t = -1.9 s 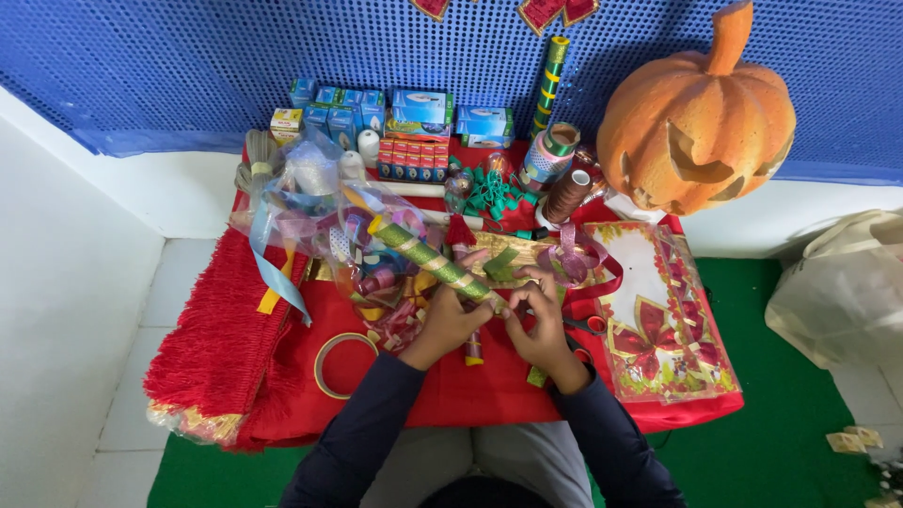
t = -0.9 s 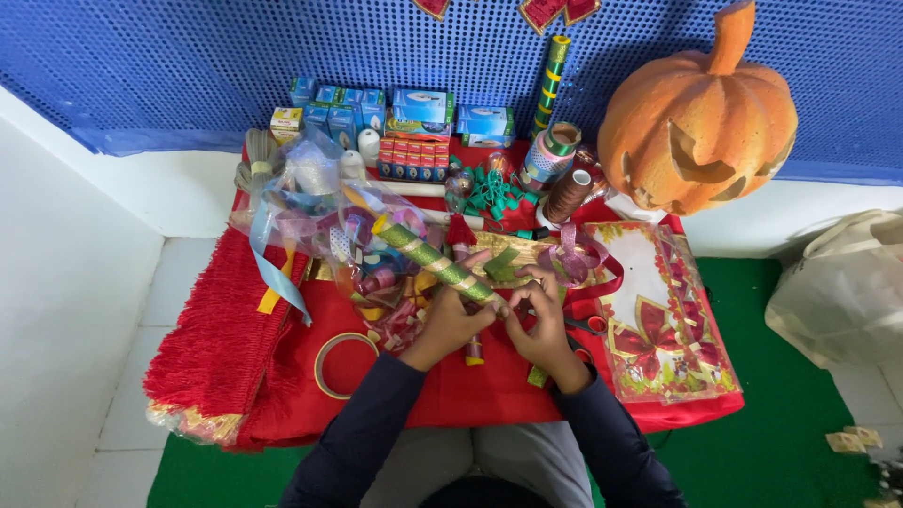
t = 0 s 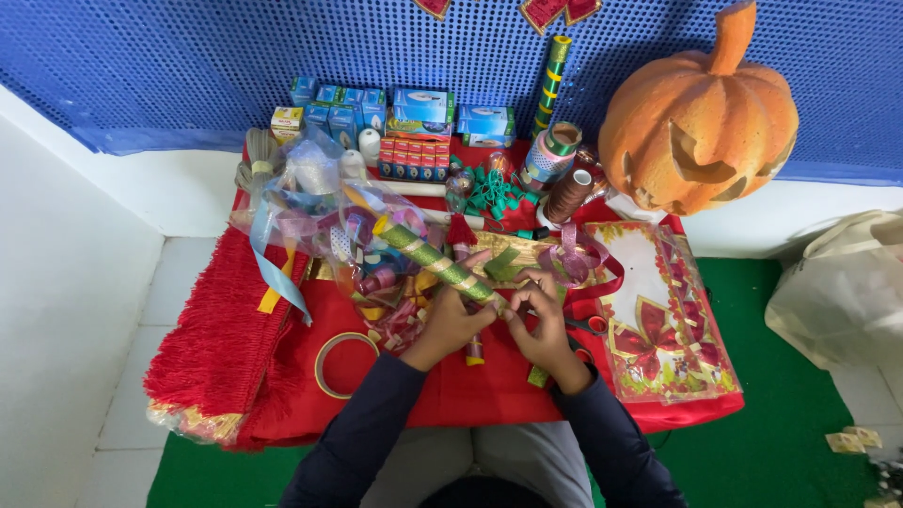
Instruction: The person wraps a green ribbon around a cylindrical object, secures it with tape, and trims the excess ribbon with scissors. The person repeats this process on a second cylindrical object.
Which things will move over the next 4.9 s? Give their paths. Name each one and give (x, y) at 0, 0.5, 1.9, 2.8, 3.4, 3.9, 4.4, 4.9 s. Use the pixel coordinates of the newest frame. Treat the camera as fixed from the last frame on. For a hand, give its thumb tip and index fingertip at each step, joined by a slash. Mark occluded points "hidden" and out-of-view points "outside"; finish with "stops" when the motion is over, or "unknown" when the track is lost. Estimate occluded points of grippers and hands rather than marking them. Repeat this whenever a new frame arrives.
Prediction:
right hand: (506, 305)/(514, 308) (505, 304)/(510, 307) (508, 303)/(506, 302) (524, 306)/(509, 301) (516, 307)/(507, 302) (515, 304)/(508, 303) (517, 301)/(506, 299) (581, 302)/(576, 289)

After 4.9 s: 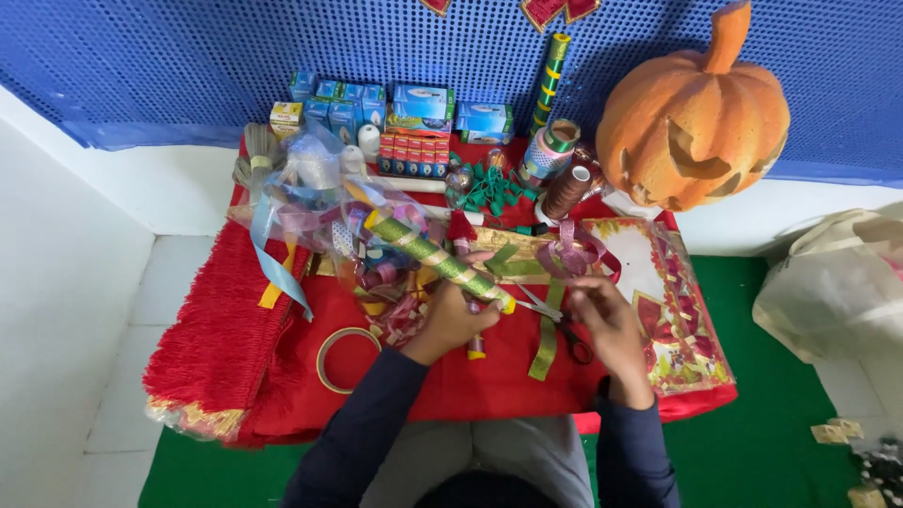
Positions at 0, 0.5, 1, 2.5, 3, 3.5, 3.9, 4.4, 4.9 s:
green and gold ribbon-wrapped tube: (439, 261) (437, 261) (432, 259) (436, 260) (432, 260) (433, 261) (428, 261) (419, 265) (421, 267)
scissors with red and black handles: (559, 319) (560, 318) (559, 327) (548, 344) (550, 346) (553, 346) (555, 339) (538, 351) (535, 351)
left hand: (502, 307)/(494, 257) (501, 303)/(491, 251) (500, 297)/(480, 254) (498, 299)/(489, 254) (498, 297)/(488, 254) (498, 297)/(488, 255) (494, 292)/(482, 251) stops
right hand: (578, 296)/(573, 284) (580, 348)/(575, 316) (580, 360)/(577, 333) (569, 385)/(561, 339) (569, 387)/(559, 346) (570, 379)/(558, 342) (568, 371)/(558, 337) (548, 392)/(538, 353) (549, 383)/(531, 351)

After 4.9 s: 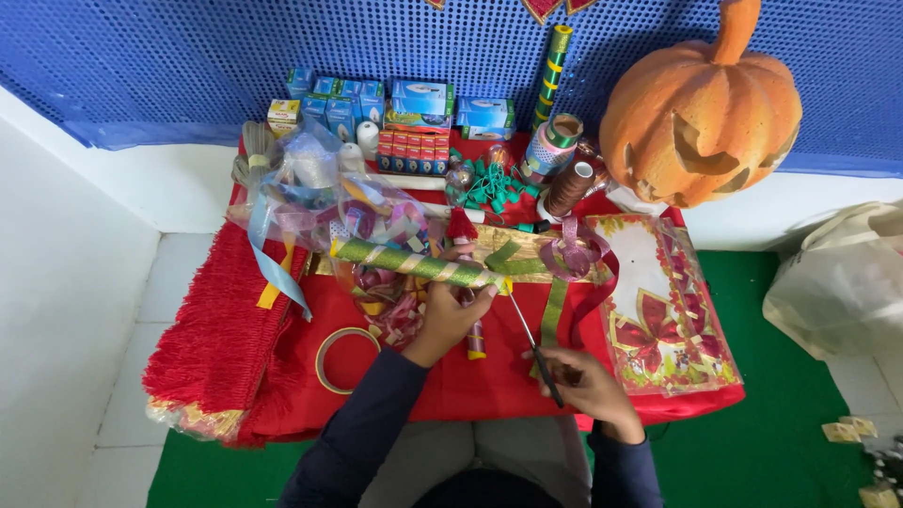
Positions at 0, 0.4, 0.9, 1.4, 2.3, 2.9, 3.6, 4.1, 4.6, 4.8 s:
scissors with red and black handles: (536, 351) (532, 349) (527, 343) (530, 348) (530, 351) (531, 351) (530, 351) (530, 351) (547, 337) (573, 294)
right hand: (552, 382)/(534, 349) (531, 378)/(517, 359) (533, 369)/(515, 352) (528, 379)/(514, 363) (524, 385)/(518, 370) (523, 383)/(516, 370) (524, 386)/(517, 373) (521, 388)/(516, 371) (533, 363)/(532, 343) (561, 335)/(572, 309)

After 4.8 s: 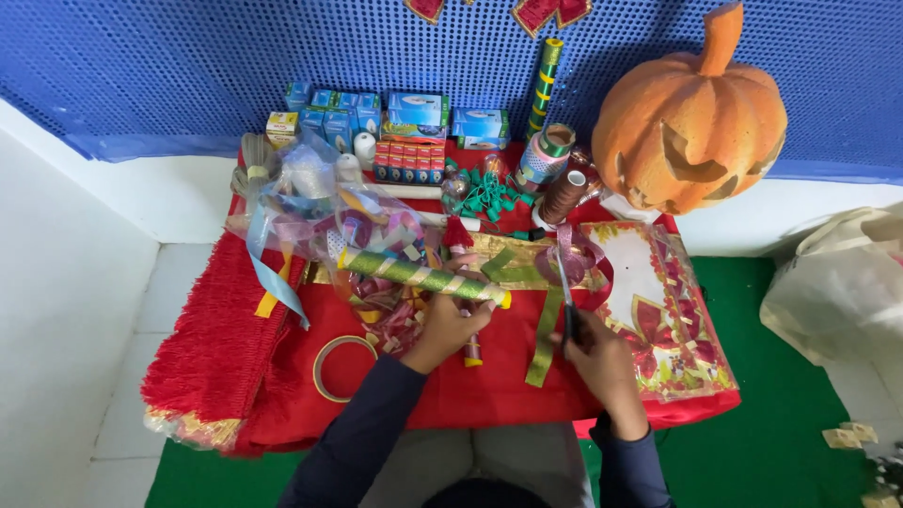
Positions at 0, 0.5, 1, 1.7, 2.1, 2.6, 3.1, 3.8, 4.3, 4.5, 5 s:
green and gold ribbon-wrapped tube: (425, 278) (428, 279) (437, 283) (458, 283) (464, 280) (462, 286) (463, 276) (454, 308) (461, 319) (427, 299) (390, 300)
left hand: (494, 306)/(473, 258) (497, 309)/(476, 257) (503, 318)/(493, 266) (521, 335)/(514, 299) (522, 331)/(514, 313) (518, 336)/(512, 315) (441, 275)/(458, 245) (460, 281)/(471, 274) (479, 290)/(477, 278) (421, 265)/(433, 262) (361, 280)/(378, 260)
right hand: (557, 341)/(568, 315) (576, 345)/(585, 321) (526, 314)/(527, 287) (529, 313)/(511, 333) (530, 311)/(516, 345) (524, 323)/(502, 311) (525, 315)/(508, 345) (505, 280)/(496, 257) (489, 252)/(480, 234) (490, 255)/(483, 232) (453, 365)/(444, 330)

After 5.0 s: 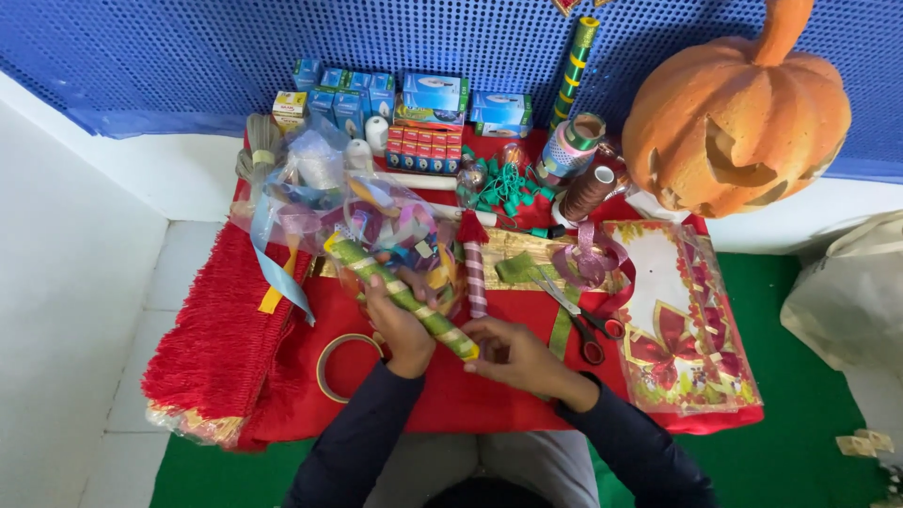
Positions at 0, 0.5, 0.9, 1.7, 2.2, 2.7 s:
green and gold ribbon-wrapped tube: (402, 298) (446, 245) (429, 251) (433, 261) (441, 270) (437, 266)
left hand: (373, 276)/(391, 255) (495, 299)/(497, 276) (486, 290)/(481, 278) (502, 310)/(483, 286) (516, 307)/(494, 308) (504, 313)/(493, 288)
right hand: (466, 368)/(458, 330) (506, 315)/(481, 296) (517, 302)/(496, 294) (518, 300)/(518, 291) (520, 305)/(519, 300) (527, 305)/(523, 309)

